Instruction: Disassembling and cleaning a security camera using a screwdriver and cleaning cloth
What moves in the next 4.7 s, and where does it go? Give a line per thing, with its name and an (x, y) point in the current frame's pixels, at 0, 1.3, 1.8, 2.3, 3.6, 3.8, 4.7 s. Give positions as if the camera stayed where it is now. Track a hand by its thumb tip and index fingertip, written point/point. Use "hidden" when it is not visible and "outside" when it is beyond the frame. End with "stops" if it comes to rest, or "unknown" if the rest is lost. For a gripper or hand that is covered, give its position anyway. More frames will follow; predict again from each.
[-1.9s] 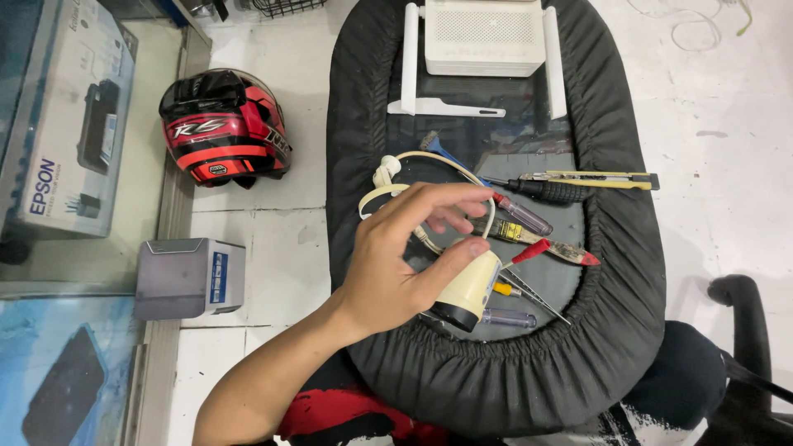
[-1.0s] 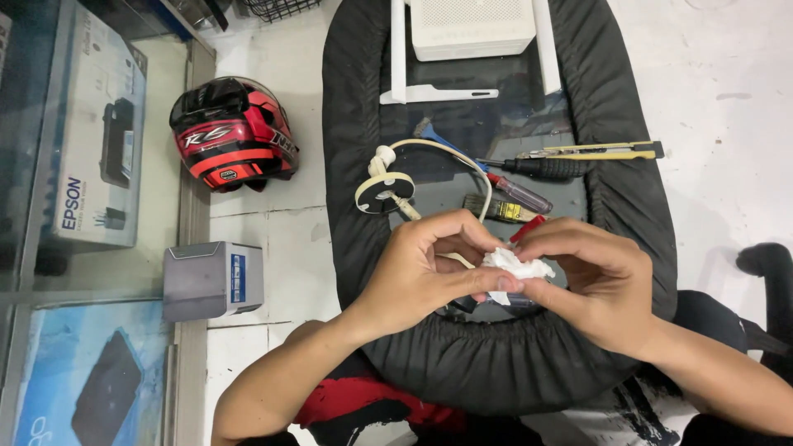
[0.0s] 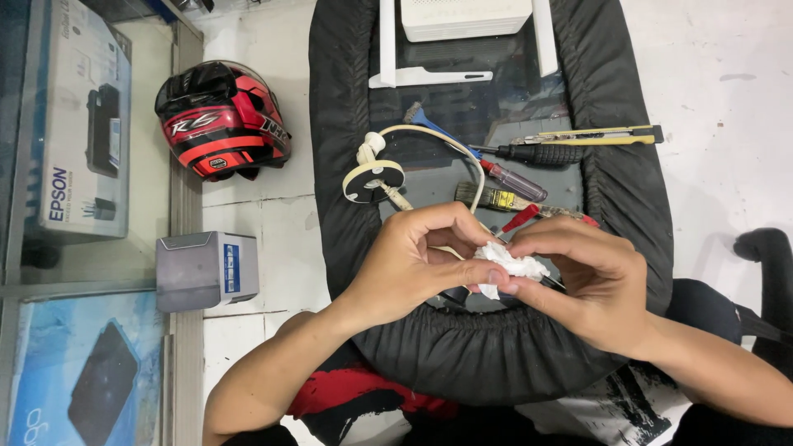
cream security camera: (444, 268) (444, 268) (444, 268) (444, 268) (444, 268) (444, 268) (462, 250)
small red screwdriver: (519, 219) (519, 219) (519, 219) (519, 219) (519, 219) (519, 219) (507, 268)
left hand: (499, 281)/(486, 259) (497, 259)/(507, 241) (462, 234)/(455, 166) (445, 212)/(451, 214) (435, 244)/(443, 183) (467, 252)/(447, 187) (497, 284)/(459, 208)

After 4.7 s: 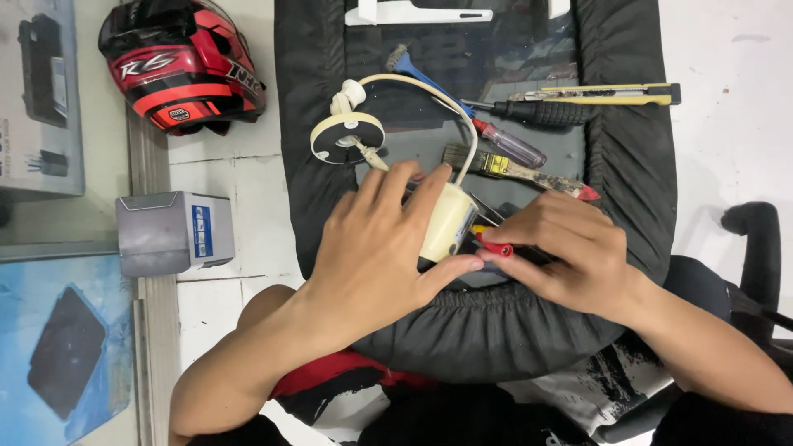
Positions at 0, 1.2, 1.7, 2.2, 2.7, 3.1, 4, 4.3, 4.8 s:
cream security camera: (444, 223) (440, 224) (440, 223) (440, 223) (439, 223) (425, 231) stops
left hand: (481, 261)/(442, 174) (472, 261)/(436, 181) (474, 262)/(436, 182) (474, 263)/(436, 181) (478, 258)/(436, 165) (428, 199)/(464, 162) outside/(637, 397) outside/(603, 429) (532, 323)/(551, 308)
right hand: (486, 257)/(490, 237) (477, 262)/(481, 237) (480, 262)/(480, 237) (482, 262)/(479, 240) (477, 261)/(481, 234) (500, 276)/(562, 301) (443, 416)/(445, 403) (460, 411)/(472, 402) outside/(312, 434)

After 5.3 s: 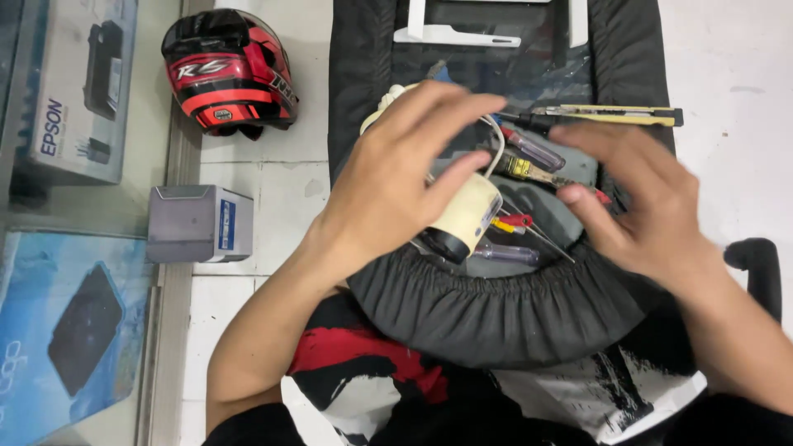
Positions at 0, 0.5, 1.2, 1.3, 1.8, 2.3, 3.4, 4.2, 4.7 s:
cream security camera: (463, 218) (463, 218) (463, 218) (463, 218) (463, 218) (461, 209) (459, 179) (459, 148) (472, 151)
screwdriver with clear purple handle and red collar: (491, 251) (491, 251) (491, 251) (491, 251) (491, 251) (491, 251) (491, 251) (477, 250) (537, 272)
left hand: (484, 156)/(500, 105) (472, 170)/(477, 108) (435, 149)/(468, 112) (432, 150)/(464, 113) (424, 146)/(451, 116) (490, 208)/(456, 147) (475, 178)/(463, 147) (421, 103)/(469, 112) (439, 108)/(472, 154)
right hand: (565, 188)/(563, 143) (529, 213)/(526, 191) (527, 213)/(527, 194) (527, 214)/(526, 195) (525, 214)/(523, 196) (535, 221)/(547, 209) (556, 162)/(568, 154) (491, 261)/(497, 240) (547, 274)/(554, 256)

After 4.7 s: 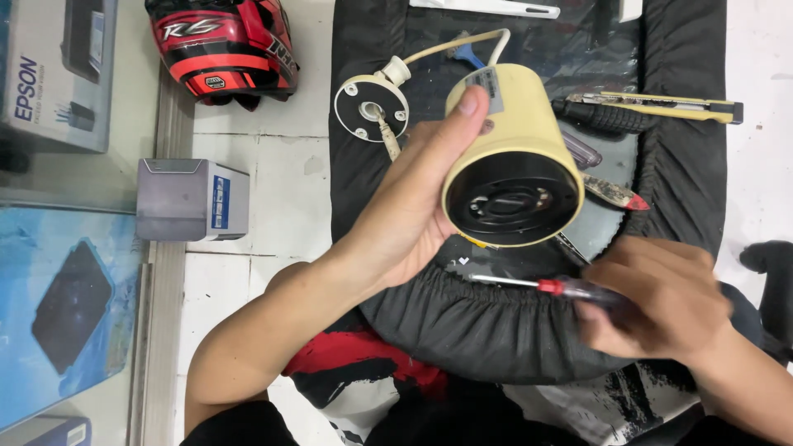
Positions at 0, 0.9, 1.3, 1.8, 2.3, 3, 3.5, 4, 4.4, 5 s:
cream security camera: (511, 155) (532, 172) (531, 172) (531, 171) (531, 170) (528, 168) (524, 166) stops
screwdriver with clear purple handle and red collar: (565, 289) (649, 293) (627, 296) (621, 286) (608, 284) (607, 283) (636, 302) (656, 294) (655, 296) (648, 285)
left hand: (480, 102)/(514, 162) (514, 119)/(490, 149) (512, 119)/(506, 148) (503, 110)/(509, 146) (501, 110)/(502, 149) (495, 110)/(503, 149) (488, 105)/(499, 150) (479, 100)/(509, 144) stops
right hand: (580, 297)/(590, 275) (651, 307)/(696, 300) (635, 317)/(674, 297) (628, 309)/(664, 286) (620, 309)/(652, 288) (618, 306)/(652, 285) (632, 316)/(671, 309) (652, 300)/(699, 293) (658, 293)/(697, 293) (653, 296)/(685, 291)

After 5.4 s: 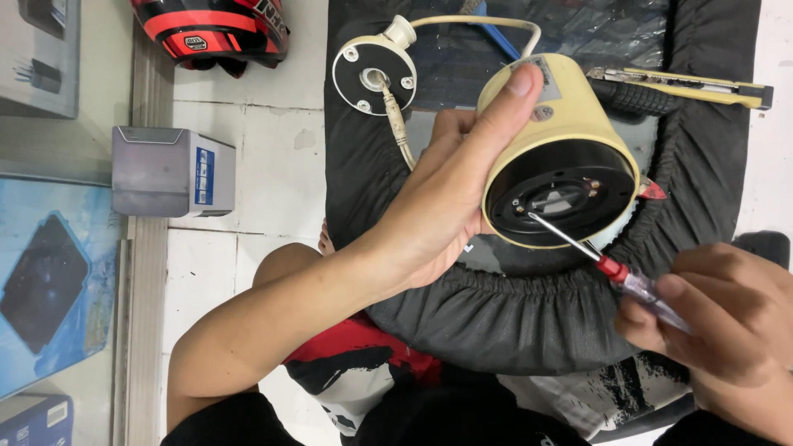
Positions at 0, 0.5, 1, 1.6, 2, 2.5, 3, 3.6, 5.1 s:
cream security camera: (556, 150) (554, 148) (554, 148) (546, 140) (547, 134) (553, 142) stops
screwdriver with clear purple handle and red collar: (627, 279) (629, 276) (635, 292) (620, 287) (677, 346) (623, 353) (629, 360) (593, 320) (593, 323)
left hand: (524, 72)/(533, 118) (522, 73)/(525, 123) (522, 78)/(519, 122) (521, 91)/(497, 113) (532, 95)/(498, 107) (545, 103)/(506, 114) (541, 101)/(505, 111) stops
right hand: (624, 306)/(673, 280) (634, 299)/(677, 277) (642, 296)/(675, 281) (619, 317)/(671, 303) (654, 369)/(649, 370) (613, 401)/(638, 362) (608, 399)/(621, 340) (594, 374)/(607, 333) (591, 360)/(615, 339)

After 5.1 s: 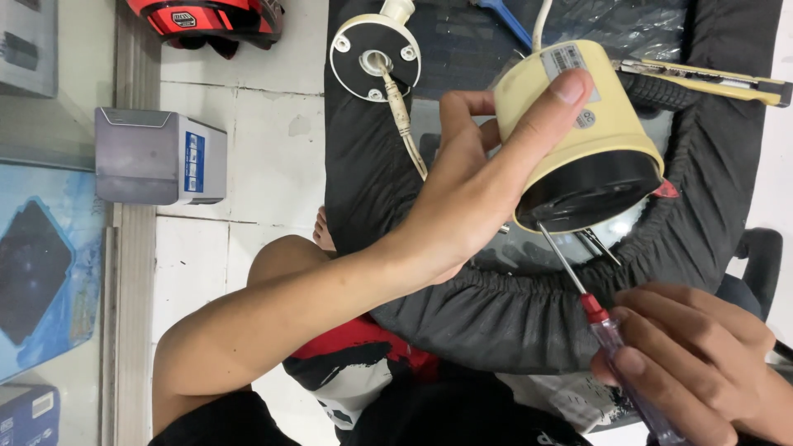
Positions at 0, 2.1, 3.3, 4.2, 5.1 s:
cream security camera: (577, 136) (579, 157) (578, 161) (582, 163) (571, 164)
screwdriver with clear purple handle and red collar: (603, 328) (646, 314) (649, 325) (665, 336) (655, 348)
left hand: (576, 90)/(520, 108) (600, 127)/(529, 129) (608, 143)/(534, 133) (608, 139)/(530, 134) (593, 144)/(526, 136)
right hand: (599, 366)/(628, 346) (653, 356)/(651, 348) (659, 372)/(648, 337) (703, 404)/(675, 354) (636, 374)/(639, 336)

